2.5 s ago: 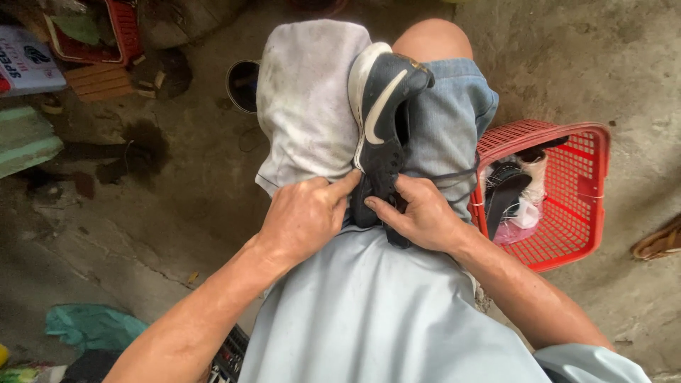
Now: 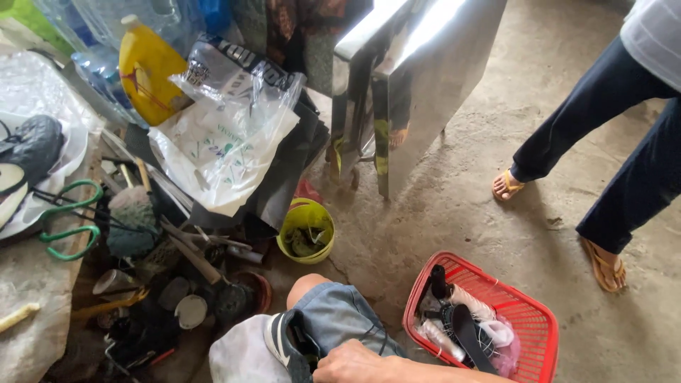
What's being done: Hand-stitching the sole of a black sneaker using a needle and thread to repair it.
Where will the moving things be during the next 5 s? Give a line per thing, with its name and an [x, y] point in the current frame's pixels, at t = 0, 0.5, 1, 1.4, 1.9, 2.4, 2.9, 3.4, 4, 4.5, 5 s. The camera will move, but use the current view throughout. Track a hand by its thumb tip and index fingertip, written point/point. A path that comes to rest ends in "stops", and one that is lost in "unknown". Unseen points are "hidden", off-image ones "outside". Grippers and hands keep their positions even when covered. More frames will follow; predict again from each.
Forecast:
black sneaker with white swoosh: [293, 346] [298, 345] [295, 354] [310, 368] [290, 363] [298, 367] [295, 364] [301, 363] [302, 358] [302, 358] [310, 360]
right hand: outside/[336, 381] [325, 377]/[324, 375] [315, 380]/outside outside [323, 354]/[315, 336] outside/[318, 330] outside/[303, 333] outside/[303, 328] [361, 345]/[379, 347] [365, 301]/[356, 296] outside/[336, 381]

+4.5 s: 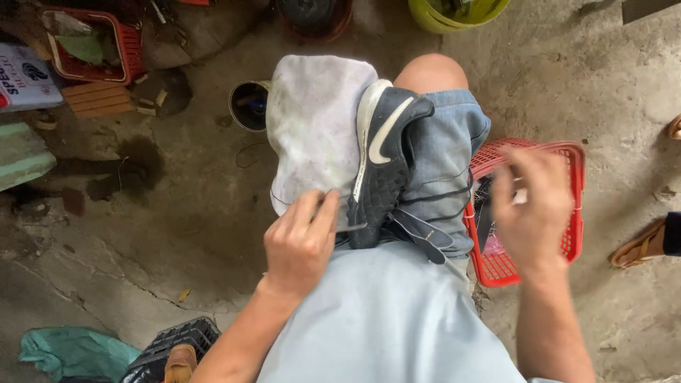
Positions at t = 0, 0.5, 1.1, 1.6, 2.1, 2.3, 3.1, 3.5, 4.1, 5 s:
black sneaker with white swoosh: [384, 162] [384, 163] [392, 159] [392, 159] [392, 159] [392, 159] [401, 157] [437, 178] [401, 176] [407, 190]
metal stitching awl: [347, 229] [190, 263] hidden hidden [347, 248] [350, 243] [329, 271] [329, 308] hidden hidden
thin black thread: [281, 201] [315, 209] [313, 206] [287, 196] [296, 204] [293, 205] hidden hidden hidden hidden
left hand: [327, 194]/[335, 196] [222, 254]/[214, 256] [228, 207]/[224, 198] [345, 220]/[353, 193] [346, 225]/[352, 217] [347, 221]/[354, 216] [369, 263]/[349, 221] [378, 312]/[352, 254] [309, 233]/[335, 217] [328, 270]/[325, 219]
right hand: [506, 165]/[504, 151] [392, 208]/[403, 208] [481, 213]/[483, 239] [484, 171]/[480, 190] [486, 146]/[497, 169] [486, 143]/[494, 162] [391, 236]/[386, 216] [428, 275]/[413, 247] [367, 269]/[367, 245] [460, 307]/[463, 283]

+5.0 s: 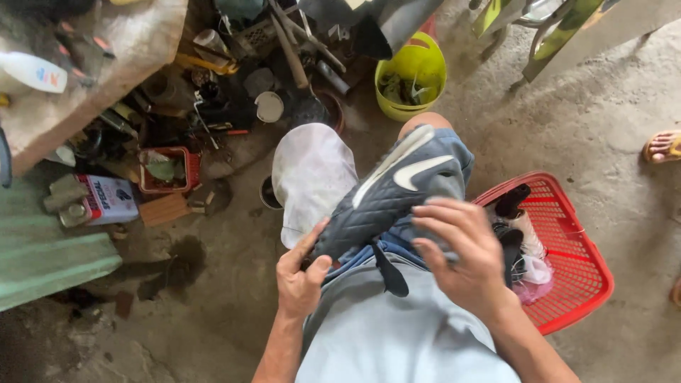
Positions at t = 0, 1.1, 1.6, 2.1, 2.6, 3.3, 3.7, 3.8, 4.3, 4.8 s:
black sneaker with white swoosh: [383, 197] [398, 186] [410, 178] [376, 182] [384, 195] [398, 183] [342, 198] stops
metal stitching awl: hidden hidden hidden [287, 237] [305, 214] hidden hidden hidden [112, 13] [120, 17]
thin black thread: hidden hidden [306, 230] [312, 211] [310, 227] hidden hidden hidden hidden hidden
pale yellow wax stick: outside outside outside outside outside outside outside outside [118, 24] [122, 25]
left hand: [328, 256]/[325, 225] [348, 254]/[339, 220] [368, 265]/[358, 234] [294, 237]/[292, 220] [312, 238]/[304, 212] [145, 24]/[132, 2] [154, 38]/[136, 11] [152, 38]/[142, 10] [134, 61]/[127, 37] [150, 70]/[135, 43]
right hand: [418, 239]/[416, 222] [387, 239]/[386, 212] [399, 224]/[392, 216] [369, 227]/[367, 214] [376, 238]/[379, 233] [391, 220]/[387, 206] [324, 122]/[318, 113] [227, 72]/[223, 66] [142, 39]/[146, 25] [142, 40]/[147, 28]

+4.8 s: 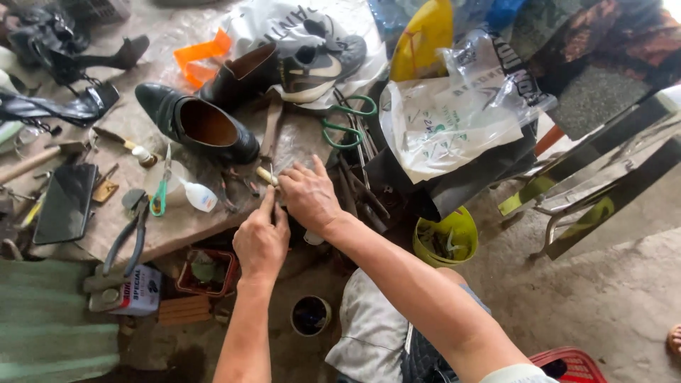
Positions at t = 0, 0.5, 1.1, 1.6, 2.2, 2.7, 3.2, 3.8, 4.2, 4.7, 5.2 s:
black sneaker with white swoosh: [421, 356] [421, 356] [421, 356] [421, 356] [421, 356] [431, 328] [449, 339] [443, 335] [441, 332] [437, 332] [431, 329]
metal stitching awl: [271, 173] [269, 170] [270, 167] [274, 239] [280, 327] [376, 363] outside [413, 381] [412, 379] [409, 379] outside
left hand: [276, 208]/[272, 189] [277, 198]/[272, 178] [277, 200]/[272, 181] [273, 205]/[274, 183] [281, 357]/[283, 342] [383, 372]/[383, 350] outside/[384, 379] outside outside outside/[402, 379] outside/[407, 376]
right hand: [273, 186]/[279, 179] [274, 188]/[281, 184] [273, 186]/[280, 186] [282, 185]/[284, 192] [342, 241]/[344, 215] [445, 366]/[442, 348] outside outside outside outside outside/[418, 381]

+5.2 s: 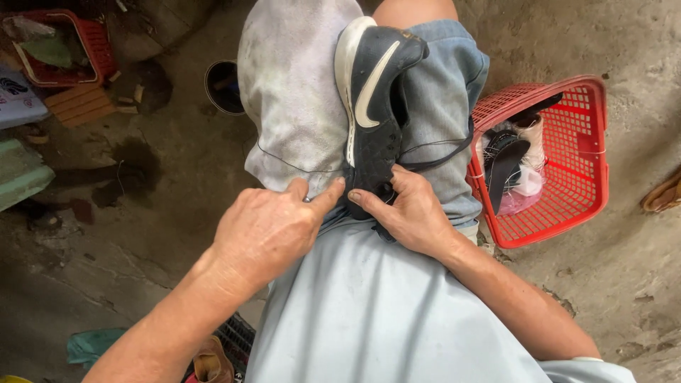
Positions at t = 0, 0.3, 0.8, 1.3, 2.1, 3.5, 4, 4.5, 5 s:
black sneaker with white swoosh: [375, 112] [375, 112] [374, 109] [371, 108] [360, 132] [366, 132] stops
metal stitching awl: [312, 200] [318, 200] [322, 197] [333, 187] [313, 181] [314, 180] [318, 177] [326, 177] [325, 178]
thin black thread: [298, 167] [298, 167] [298, 167] [298, 167] [259, 170] [425, 174] [442, 163] [447, 173] [349, 166]
left hand: [306, 214]/[338, 179] [308, 217]/[342, 178] [319, 207]/[348, 176] [329, 194]/[354, 167] [298, 189]/[300, 192] [304, 185]/[307, 185] [304, 184]/[311, 184] [313, 183]/[316, 180] [296, 184]/[313, 189]
right hand: [353, 193]/[353, 181] [355, 190]/[355, 182] [359, 183]/[355, 171] [360, 182]/[357, 171] [389, 178]/[392, 174] [474, 142]/[471, 123] [510, 158]/[502, 153] [487, 152]/[480, 151] [486, 243]/[474, 244]

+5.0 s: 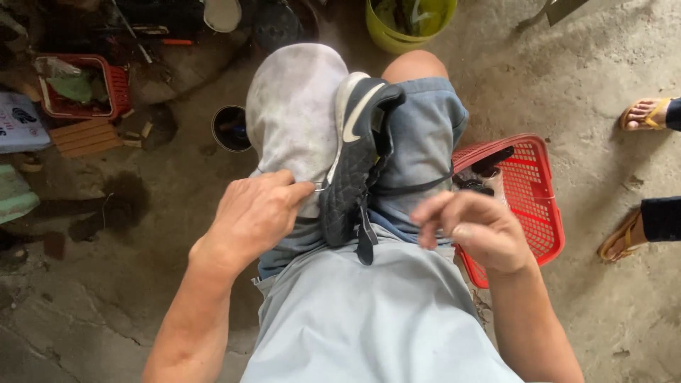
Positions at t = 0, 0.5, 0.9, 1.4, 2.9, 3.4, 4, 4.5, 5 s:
black sneaker with white swoosh: [358, 157] [364, 155] [370, 152] [365, 150] [369, 141] stops
metal stitching awl: [319, 189] [327, 192] [335, 188] [329, 189] [260, 216] [298, 242] [271, 237] [244, 232] [331, 212]
thin black thread: [342, 177] [279, 176] [283, 174] [287, 171] [306, 182] [298, 173] [294, 171] [294, 167] [297, 172]
left hand: [294, 193]/[308, 200] [314, 201]/[309, 207] [315, 197]/[319, 200] [333, 198]/[314, 200] [292, 206]/[285, 212] [329, 238]/[331, 233] [269, 227]/[241, 265] [267, 220]/[290, 221] [306, 195]/[309, 197]
right hand: [456, 231]/[447, 235] [361, 192]/[360, 196] [371, 196]/[365, 196] [382, 190]/[363, 183] [381, 186]/[379, 176] [340, 205]/[347, 166] [350, 208]/[348, 175] [401, 186]/[423, 202] [474, 157]/[477, 146]

